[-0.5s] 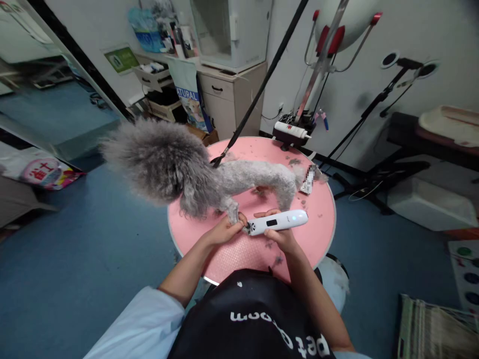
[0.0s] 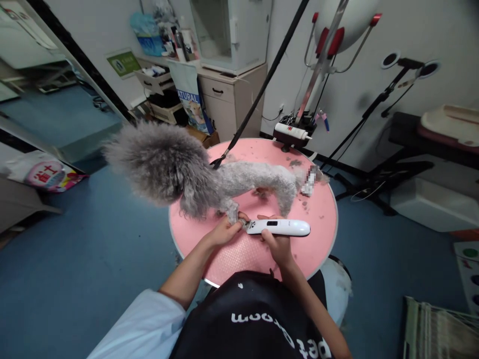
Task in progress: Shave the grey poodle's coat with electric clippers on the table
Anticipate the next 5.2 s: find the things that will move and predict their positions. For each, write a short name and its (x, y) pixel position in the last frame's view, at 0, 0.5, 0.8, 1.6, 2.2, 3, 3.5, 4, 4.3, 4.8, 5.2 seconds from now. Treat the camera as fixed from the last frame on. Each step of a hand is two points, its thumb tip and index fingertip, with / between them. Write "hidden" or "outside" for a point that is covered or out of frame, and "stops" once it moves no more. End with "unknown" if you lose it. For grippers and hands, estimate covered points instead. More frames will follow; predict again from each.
white and black electric clippers: (278, 227) (280, 226) (278, 227) (273, 230) (270, 225) (282, 248) (296, 283) (291, 279) (292, 288) (280, 290) (285, 295)
left hand: (243, 222)/(247, 221) (241, 222)/(246, 220) (240, 222)/(244, 221) (241, 226)/(241, 231) (239, 227)/(241, 233) (244, 234)/(246, 238) (255, 232)/(253, 238) (257, 230)/(257, 229) (255, 229)/(257, 227) (255, 230)/(259, 232) (256, 231)/(259, 238)
right hand: (263, 229)/(268, 220) (268, 233)/(271, 218) (264, 235)/(266, 219) (261, 241)/(260, 226) (260, 237)/(257, 222) (269, 253)/(271, 242) (270, 275)/(284, 260) (267, 266)/(282, 255) (270, 279)/(284, 259) (261, 276)/(275, 263) (264, 280)/(279, 266)

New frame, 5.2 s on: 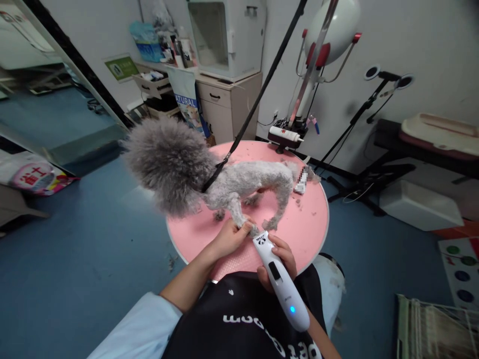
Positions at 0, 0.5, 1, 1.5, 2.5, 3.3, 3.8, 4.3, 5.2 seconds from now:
white and black electric clippers: (280, 277) (280, 271) (276, 277) (284, 289) (286, 303) (279, 299) (275, 297) (277, 295) (283, 298)
grey poodle: (208, 177) (209, 177) (211, 178) (216, 180) (221, 180) (227, 184) hidden hidden (218, 187)
left hand: (252, 221)/(256, 229) (252, 223)/(254, 233) (259, 219)/(263, 232) (266, 220)/(263, 238) (269, 218)/(266, 237) (277, 219)/(271, 237) unknown
right hand: (261, 266)/(274, 252) (260, 265)/(273, 247) (262, 274)/(273, 258) (264, 277)/(280, 262) (270, 281)/(282, 274) (268, 280)/(278, 274) (269, 276)/(269, 277) (270, 274)/(268, 279) (270, 276)/(282, 273)

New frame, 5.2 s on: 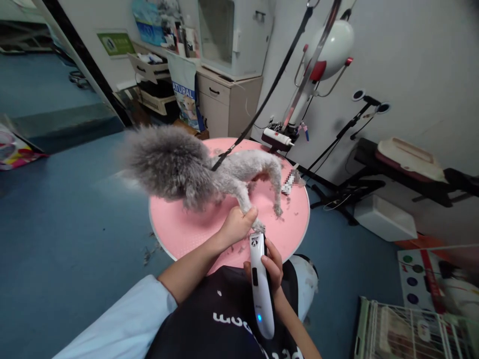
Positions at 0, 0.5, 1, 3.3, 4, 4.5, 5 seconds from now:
white and black electric clippers: (260, 282) (263, 278) (273, 268) (293, 276) (260, 278) (279, 279) (266, 274)
left hand: (259, 207)/(253, 223) (260, 209)/(253, 225) (258, 210)/(251, 221) (256, 210)/(255, 225) (250, 209)/(245, 225) stops
right hand: (250, 263)/(262, 259) (249, 261)/(262, 253) (256, 263)/(267, 248) (270, 265)/(283, 251) (248, 261)/(259, 256) (261, 263)/(267, 253) (254, 260)/(254, 251)

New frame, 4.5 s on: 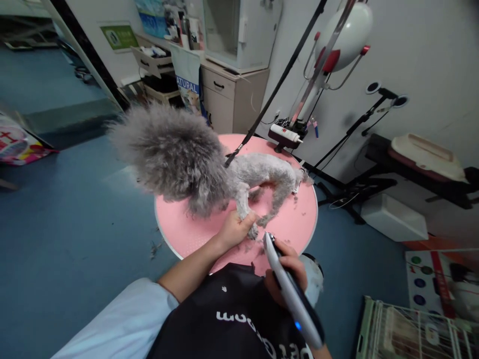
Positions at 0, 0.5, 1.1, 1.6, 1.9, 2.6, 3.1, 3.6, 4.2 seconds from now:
white and black electric clippers: (290, 287) (276, 281) (284, 257) (285, 242) (283, 241) (284, 239) (281, 212) (283, 220) (284, 223)
grey poodle: (215, 173) (216, 174) (218, 182) (220, 178) (221, 175) (215, 178) (213, 179) (209, 177) (201, 182)
right hand: (269, 268)/(277, 259) (262, 264)/(262, 257) (266, 259)/(267, 244) (279, 242)/(279, 232) (281, 241)/(278, 232) (278, 239)/(276, 229) (269, 214)/(269, 212) (267, 225)/(273, 213) (280, 227)/(277, 216)

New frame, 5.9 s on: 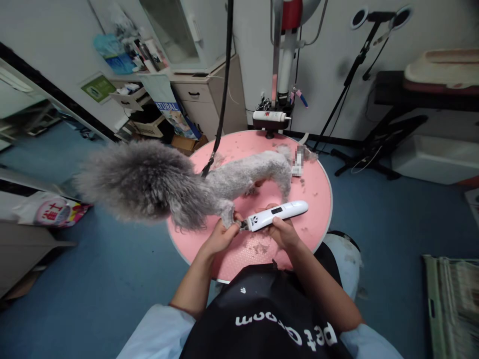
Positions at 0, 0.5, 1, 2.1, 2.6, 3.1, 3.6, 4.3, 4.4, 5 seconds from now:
white and black electric clippers: (276, 214) (279, 224) hidden (272, 213) (274, 215) (274, 219) (282, 231) (270, 230) (276, 239) (271, 271)
left hand: (241, 224)/(242, 223) (244, 223)/(245, 223) (241, 220)/(239, 223) (239, 223)/(238, 222) (239, 225)/(239, 223) (240, 225)/(240, 226) (241, 225)/(239, 224) (239, 223)/(240, 224) (240, 227)/(242, 229) (250, 237)/(250, 240)
right hand: (270, 218)/(269, 209) (260, 226)/(266, 216) unknown

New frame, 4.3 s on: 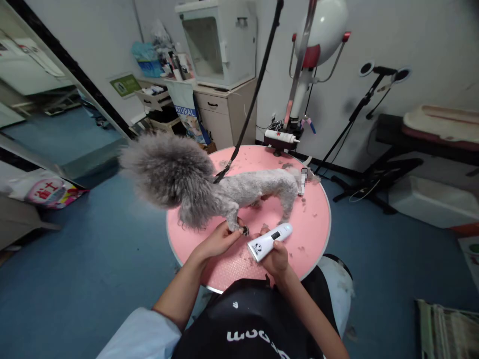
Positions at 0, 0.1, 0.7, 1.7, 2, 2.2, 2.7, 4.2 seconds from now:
white and black electric clippers: (270, 241) (275, 251) (270, 280) (290, 330) (298, 349) (285, 333) (283, 345) (298, 355)
grey poodle: (208, 188) (209, 191) (213, 193) (217, 189) (218, 189) (217, 187) (217, 185) (214, 182)
left hand: (242, 229)/(242, 231) (243, 233)/(244, 236) (252, 243)/(251, 247) (278, 238)/(274, 249) (279, 237)/(275, 250) (279, 237)/(275, 251) (275, 233)/(270, 247) (271, 235)/(269, 248)
right hand: (272, 242)/(263, 236) (267, 255)/(263, 249) (261, 290)/(252, 276) unknown

